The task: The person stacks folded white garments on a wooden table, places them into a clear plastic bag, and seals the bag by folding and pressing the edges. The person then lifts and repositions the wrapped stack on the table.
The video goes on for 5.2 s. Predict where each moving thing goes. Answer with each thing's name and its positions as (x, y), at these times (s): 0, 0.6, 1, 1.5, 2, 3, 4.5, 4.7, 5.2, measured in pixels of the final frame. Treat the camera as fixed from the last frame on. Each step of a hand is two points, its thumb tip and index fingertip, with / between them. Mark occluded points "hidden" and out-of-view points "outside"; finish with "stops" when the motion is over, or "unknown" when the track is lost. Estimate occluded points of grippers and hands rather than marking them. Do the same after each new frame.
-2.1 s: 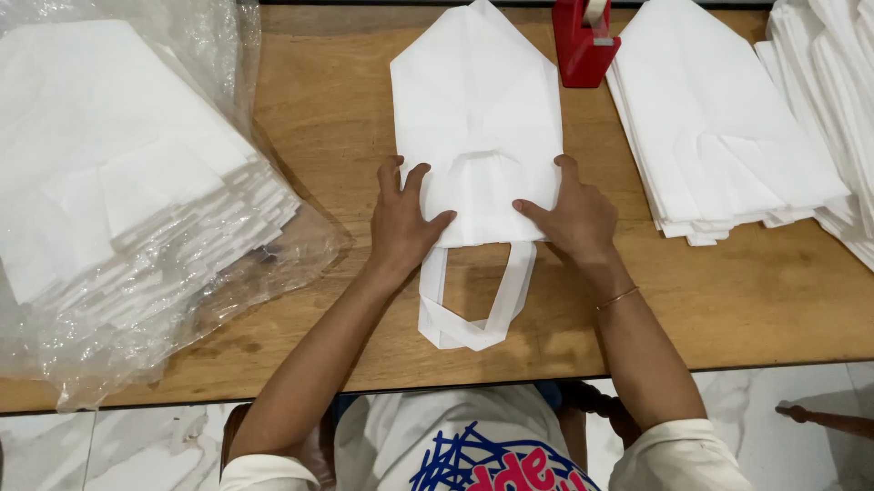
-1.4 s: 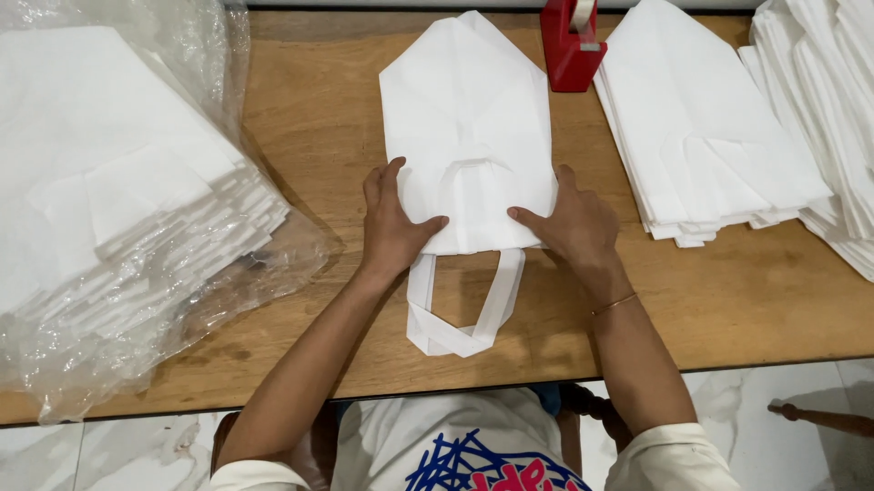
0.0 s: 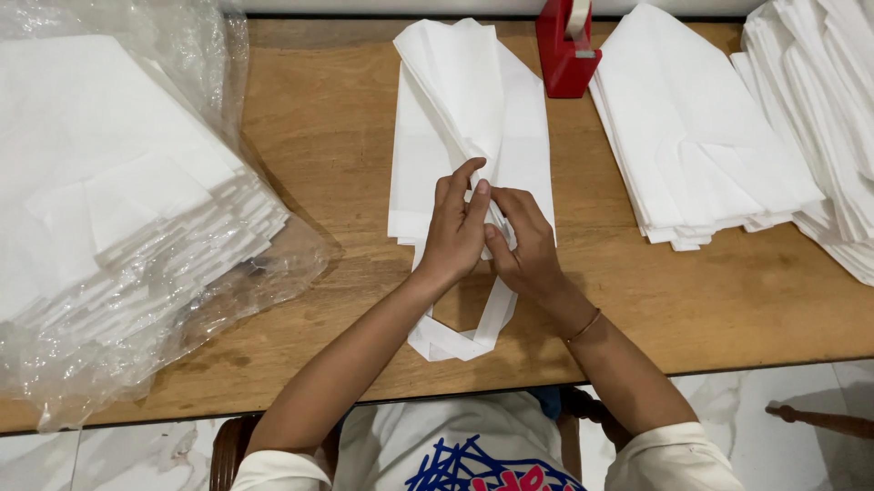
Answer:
bunch of white fabric tote bags: (471, 136) (412, 152) (332, 197) (224, 265) (241, 337) (176, 332) (211, 308) (206, 292) (156, 293)
clear plastic bag: (137, 215) (137, 215) (137, 215) (137, 215) (120, 210) (69, 220) outside outside outside
left hand: (481, 183)/(482, 163) (418, 173)/(366, 158) (263, 153)/(240, 124) (171, 224)/(128, 196) (170, 353)/(128, 313) (23, 270)/(28, 281) (109, 314)/(110, 287) (77, 381)/(57, 339) (253, 429)/(239, 394)
right hand: (486, 217)/(485, 183) (494, 221)/(499, 205) (482, 275)/(504, 218) (293, 283)/(257, 197) (265, 340)/(225, 257) (177, 323)/(89, 273) (252, 221)/(255, 213) (253, 213)/(254, 209) (250, 208)/(242, 204)

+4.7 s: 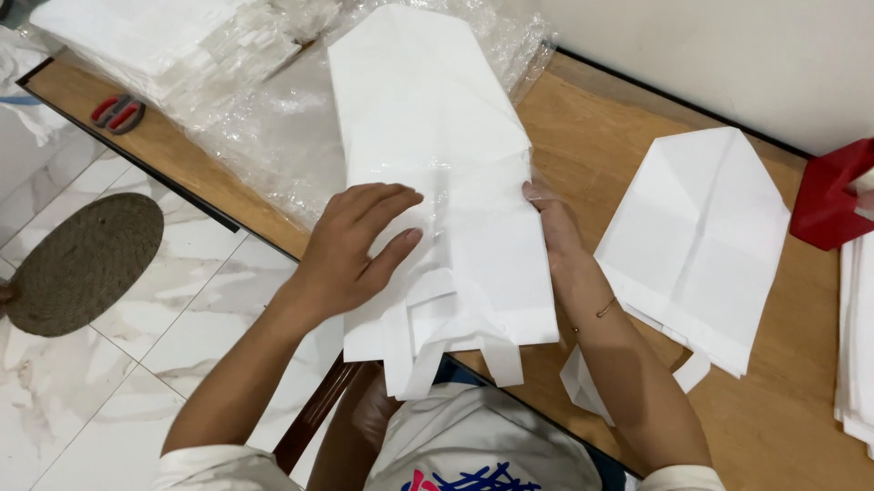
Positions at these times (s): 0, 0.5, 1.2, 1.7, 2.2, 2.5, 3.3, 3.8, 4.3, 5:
bunch of white fabric tote bags: (444, 225) (442, 205) (441, 180) (441, 169) (438, 152) (435, 145) (438, 129) (424, 112) (425, 104) (416, 96)
left hand: (416, 232)/(421, 199) (446, 341)/(464, 309) (428, 315)/(445, 257) (444, 290)/(441, 238) (445, 270)/(457, 235) (445, 246)/(449, 206) (447, 197)/(442, 154) (443, 242)/(437, 187) (437, 231)/(418, 149) (477, 279)/(469, 226)
right hand: (519, 190)/(513, 187) (525, 185)/(516, 179) (485, 300)/(468, 267) (487, 300)/(471, 275) (472, 264)/(456, 219) (468, 257)/(453, 226) (458, 243)/(455, 208) (454, 210)/(456, 160) (465, 219)/(463, 173) (456, 258)/(453, 220)

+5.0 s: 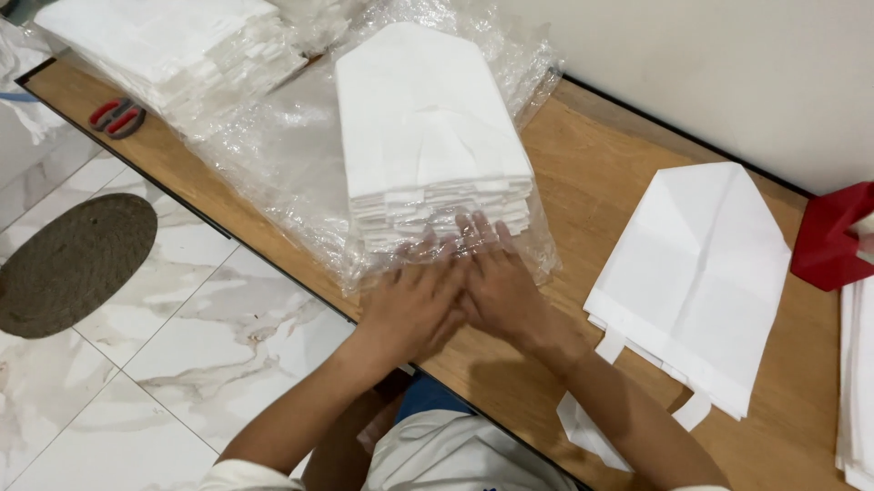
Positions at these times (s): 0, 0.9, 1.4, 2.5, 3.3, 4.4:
bunch of white fabric tote bags: (695, 280) (695, 280) (695, 280) (724, 282) (729, 277) (724, 282)
clear plastic bag: (399, 153) (386, 149) (394, 148) (499, 176) stops
left hand: (475, 312)/(469, 258) (411, 230)/(405, 233) (433, 249)/(442, 239) (641, 306)/(622, 269) (638, 323)/(638, 290) (635, 326)/(635, 301)
right hand: (454, 287)/(452, 249) (391, 251)/(404, 192) (443, 283)/(433, 231) (755, 362)/(779, 357) (755, 356)/(774, 345) (759, 354)/(791, 341)

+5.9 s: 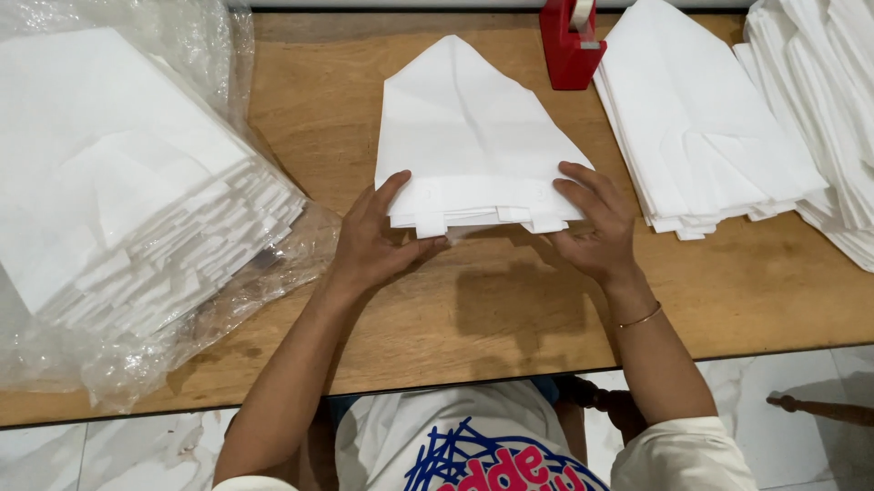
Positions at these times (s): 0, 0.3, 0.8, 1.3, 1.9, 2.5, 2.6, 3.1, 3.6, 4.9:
bunch of white fabric tote bags: (475, 143) (462, 144) (463, 132) (461, 135) (467, 138) (471, 116) (472, 116) (466, 99) (429, 107) (385, 121)
left hand: (439, 243)/(407, 172) (400, 217)/(401, 184) (421, 230)/(421, 187) (415, 210)/(412, 194) (431, 217)/(404, 175) (489, 185)/(485, 161) (488, 185)/(487, 161) (518, 205)/(488, 166) (451, 190)/(479, 140) (420, 198)/(441, 151)
right hand: (532, 218)/(555, 186) (538, 209)/(542, 190) (545, 216)/(530, 187) (552, 188)/(572, 168) (531, 214)/(547, 157) (485, 232)/(478, 158) (477, 239)/(478, 157) (482, 218)/(475, 170) (497, 216)/(476, 191) (491, 220)/(460, 188)

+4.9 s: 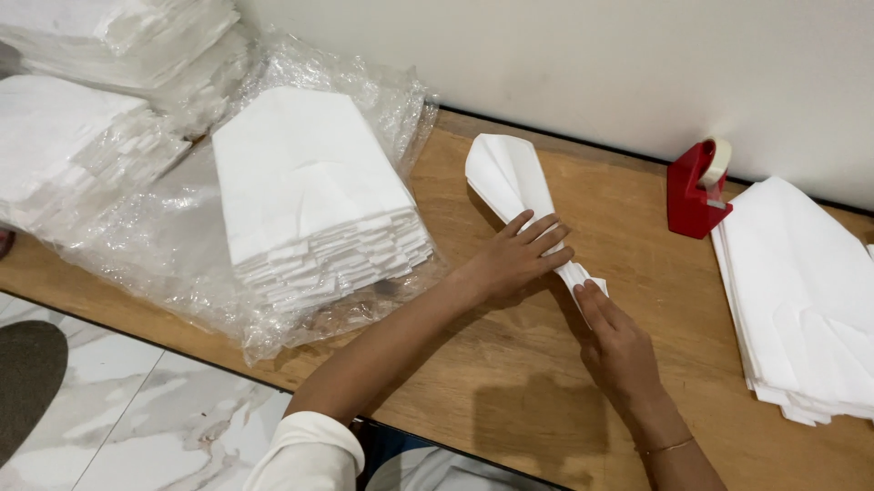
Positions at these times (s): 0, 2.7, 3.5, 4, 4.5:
bunch of white fabric tote bags: (530, 215) (385, 328) (371, 336) (373, 325) (378, 332)
clear plastic bag: (294, 205) (279, 214) (257, 209) stops
left hand: (535, 285)/(569, 253) (317, 263)/(311, 259) (282, 299)/(288, 283) (272, 290)/(250, 289) (329, 390)/(303, 340)
right hand: (594, 325)/(578, 288) outside (457, 471)/(460, 360) (421, 287)/(418, 272) (431, 274)/(426, 266)

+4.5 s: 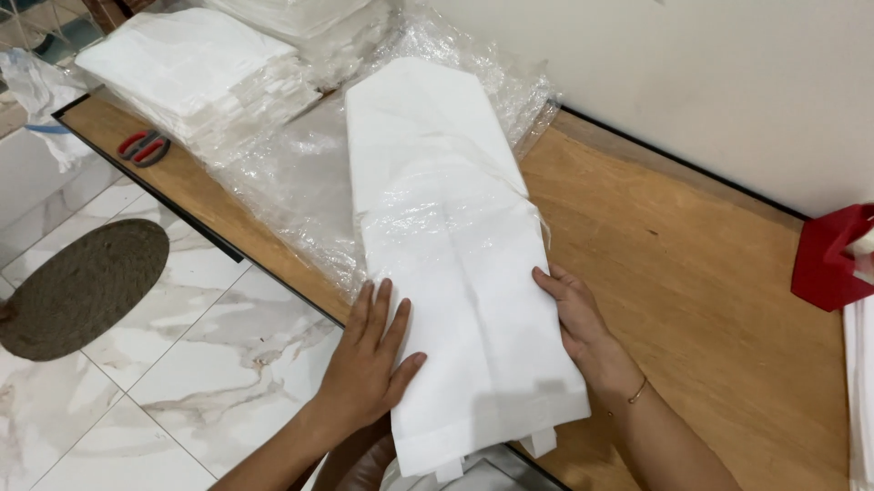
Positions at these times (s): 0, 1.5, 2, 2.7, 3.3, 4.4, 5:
bunch of white fabric tote bags: (472, 311) (449, 262) (452, 256) (449, 237) (451, 237) (446, 229) (450, 220)
clear plastic bag: (399, 170) (399, 170) (399, 170) (389, 137) stops
left hand: (422, 351)/(410, 299) (448, 218)/(428, 184) (448, 213)/(429, 182) (439, 196)/(420, 164) (440, 197)/(418, 167) (437, 183)/(426, 153) (447, 198)/(429, 169)
right hand: (534, 270)/(526, 261) (451, 210)/(465, 176) (445, 201)/(451, 170) (425, 154)/(443, 126) (432, 156)/(432, 127) (428, 155)/(439, 134) (432, 158)/(447, 139)

